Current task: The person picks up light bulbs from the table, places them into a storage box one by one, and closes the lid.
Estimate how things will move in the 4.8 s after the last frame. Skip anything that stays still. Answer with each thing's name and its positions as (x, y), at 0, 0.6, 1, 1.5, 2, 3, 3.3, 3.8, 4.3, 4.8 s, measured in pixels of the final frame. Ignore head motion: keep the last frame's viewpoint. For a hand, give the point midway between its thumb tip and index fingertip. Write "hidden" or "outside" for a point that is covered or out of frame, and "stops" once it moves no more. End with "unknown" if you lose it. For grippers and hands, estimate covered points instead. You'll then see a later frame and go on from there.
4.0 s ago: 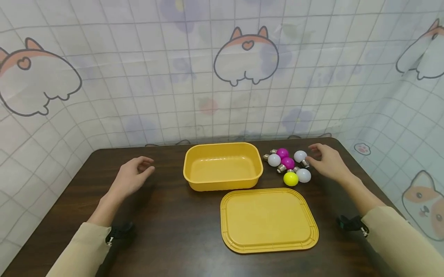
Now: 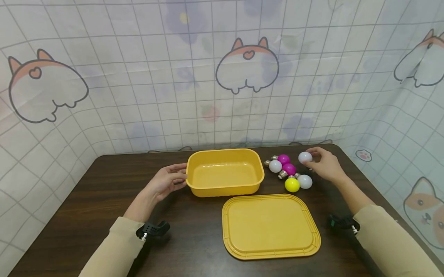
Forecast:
white light bulb: (305, 158) (303, 154) (298, 152) (287, 150) (277, 147) (257, 148) (252, 148) (243, 149) (236, 152) (229, 156)
right hand: (301, 156) (299, 152) (294, 150) (283, 149) (274, 146) (255, 147) (250, 147) (241, 149) (234, 151) (228, 155)

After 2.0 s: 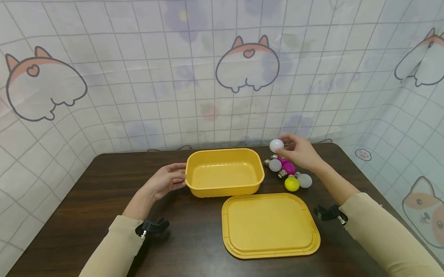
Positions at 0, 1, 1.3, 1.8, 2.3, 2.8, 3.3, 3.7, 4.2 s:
white light bulb: (277, 146) (257, 147) (252, 147) (243, 149) (236, 151) (229, 155) (224, 156) (222, 157) (218, 159)
right hand: (274, 146) (255, 146) (250, 147) (241, 148) (234, 151) (228, 154) (223, 155) (221, 157) (218, 158)

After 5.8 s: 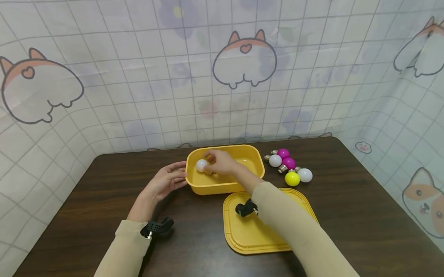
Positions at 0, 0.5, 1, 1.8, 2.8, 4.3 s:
right hand: (204, 162) (206, 161) (209, 162) (226, 161) (263, 155) (302, 162)

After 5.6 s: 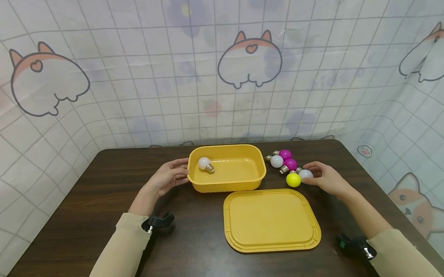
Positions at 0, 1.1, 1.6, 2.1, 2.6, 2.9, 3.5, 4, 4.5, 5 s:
white light bulb: (306, 175) (307, 175) (309, 173) (311, 168) (306, 163) (304, 160) (297, 158) (294, 155) (286, 150) (278, 147)
right hand: (298, 172) (299, 172) (302, 170) (304, 164) (300, 160) (298, 157) (292, 155) (289, 152) (282, 147) (274, 146)

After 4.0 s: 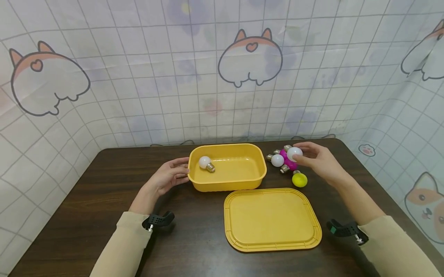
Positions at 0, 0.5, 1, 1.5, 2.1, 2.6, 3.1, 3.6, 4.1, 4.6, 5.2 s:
white light bulb: (294, 154) (286, 149) (279, 146) (272, 144) (262, 145) (253, 149) (244, 154) (239, 156) (232, 160) (226, 164) (220, 167)
right hand: (290, 151) (283, 146) (275, 145) (268, 143) (259, 144) (250, 148) (242, 152) (236, 155) (229, 159) (224, 162) (218, 165)

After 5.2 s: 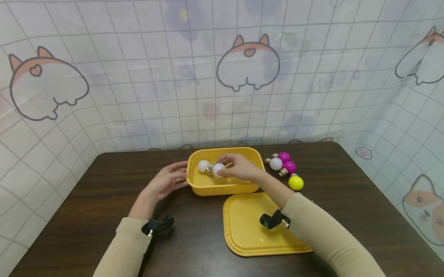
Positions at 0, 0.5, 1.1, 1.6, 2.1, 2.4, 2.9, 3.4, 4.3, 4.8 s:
white light bulb: (219, 170) (215, 171) (212, 172) (210, 172) (200, 180) stops
right hand: (217, 168) (213, 170) (209, 170) (207, 171) (207, 171) (208, 171) (211, 169) (217, 167) (235, 161) (245, 158)

